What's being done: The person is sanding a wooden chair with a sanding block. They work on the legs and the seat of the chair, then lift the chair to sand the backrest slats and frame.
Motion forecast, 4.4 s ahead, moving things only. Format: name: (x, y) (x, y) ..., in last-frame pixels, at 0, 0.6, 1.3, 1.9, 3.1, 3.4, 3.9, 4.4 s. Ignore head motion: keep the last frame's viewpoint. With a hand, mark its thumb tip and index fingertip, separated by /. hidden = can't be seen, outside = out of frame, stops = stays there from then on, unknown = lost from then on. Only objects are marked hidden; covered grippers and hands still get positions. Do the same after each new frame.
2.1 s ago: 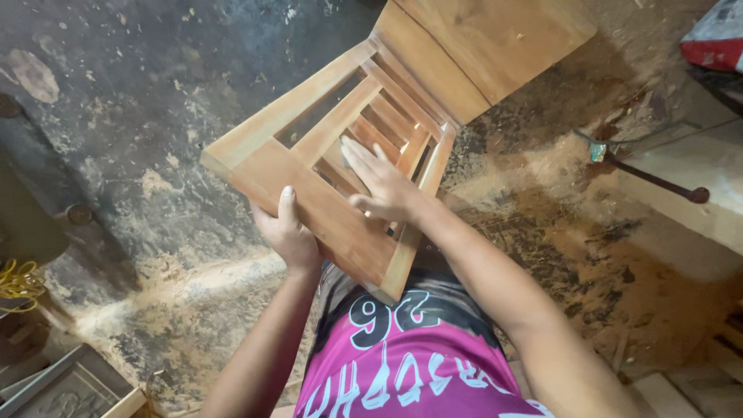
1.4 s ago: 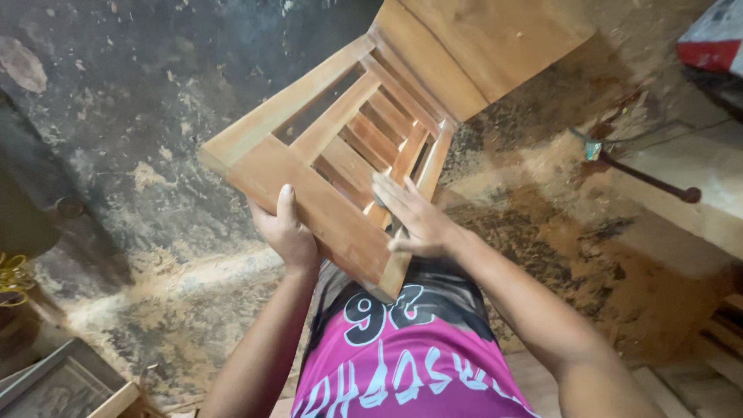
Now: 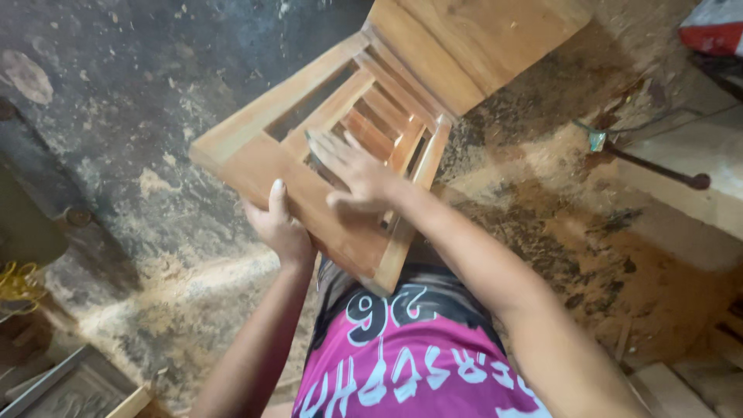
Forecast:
wooden chair with slatted backrest: (389, 104) (395, 103) (394, 104) (393, 90) (393, 90) stops
small sanding block: (317, 143) (352, 154) (398, 160) (370, 137) (351, 102) (396, 149) (352, 121) (342, 110)
right hand: (334, 212)/(323, 149) (363, 220)/(349, 157) (397, 207)/(394, 156) (372, 179)/(369, 133) (349, 147)/(351, 103) (385, 186)/(385, 138) (360, 176)/(358, 126) (348, 164)/(345, 115)

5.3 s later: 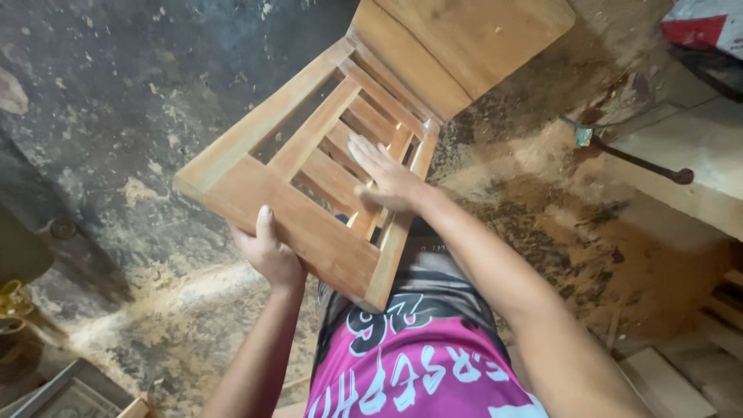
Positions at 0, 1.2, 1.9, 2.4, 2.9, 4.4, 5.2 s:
small sanding block: (356, 146) (348, 138) (386, 169) (387, 163) (384, 169) (354, 104) (359, 118)
right hand: (360, 198)/(357, 148) (343, 178)/(346, 132) (372, 207)/(372, 156) (378, 201)/(377, 153) (371, 204)/(368, 154) (341, 139)/(356, 103) (343, 147)/(359, 113)

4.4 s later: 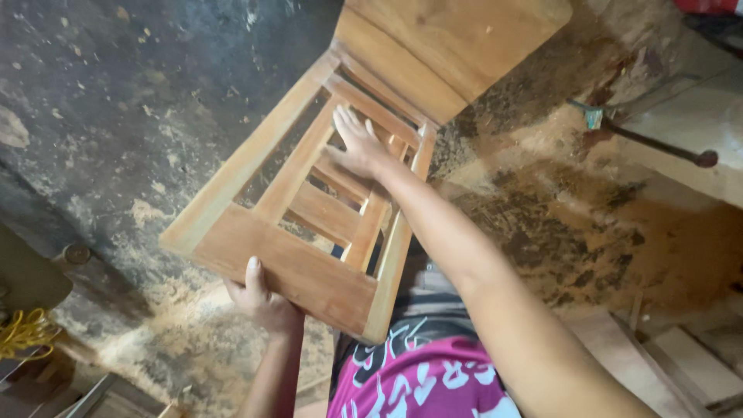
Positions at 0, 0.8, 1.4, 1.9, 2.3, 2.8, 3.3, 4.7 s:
wooden chair with slatted backrest: (366, 122) (355, 128) (350, 120) (351, 123) (351, 117) (357, 118) (357, 120) (389, 158)
small sanding block: (344, 117) (351, 132) (348, 112) (370, 138) (360, 123) (393, 143) (383, 140) (375, 243)
left hand: (254, 264)/(234, 244) (257, 262)/(236, 244) (261, 254)/(238, 237) (261, 256)/(240, 238) (262, 252)/(239, 234) (261, 250)/(235, 233) (263, 253)/(238, 235) (296, 250)/(266, 230)
right hand: (333, 156)/(346, 115) (337, 164)/(350, 125) (344, 152)/(353, 114) (360, 167)/(365, 127) (357, 159)/(359, 119) (373, 170)/(378, 131) (370, 171)/(373, 131) (369, 281)/(378, 237)

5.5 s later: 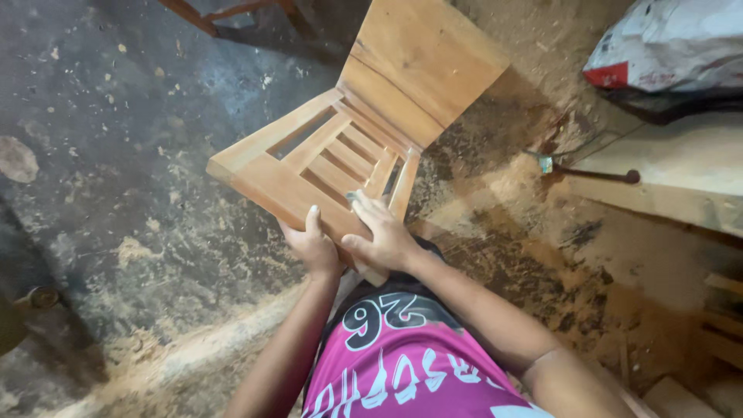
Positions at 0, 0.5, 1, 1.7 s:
wooden chair with slatted backrest: (363, 139) (353, 145) (348, 152) (352, 137)
small sanding block: (354, 200) (362, 190) (358, 211) (367, 185)
left hand: (314, 209)/(290, 197) (311, 216)/(281, 205) (309, 222)/(280, 209) (311, 217)/(288, 207)
right hand: (348, 236)/(361, 196) (343, 219)/(360, 186) (337, 245)/(358, 207) (338, 201)/(365, 175)

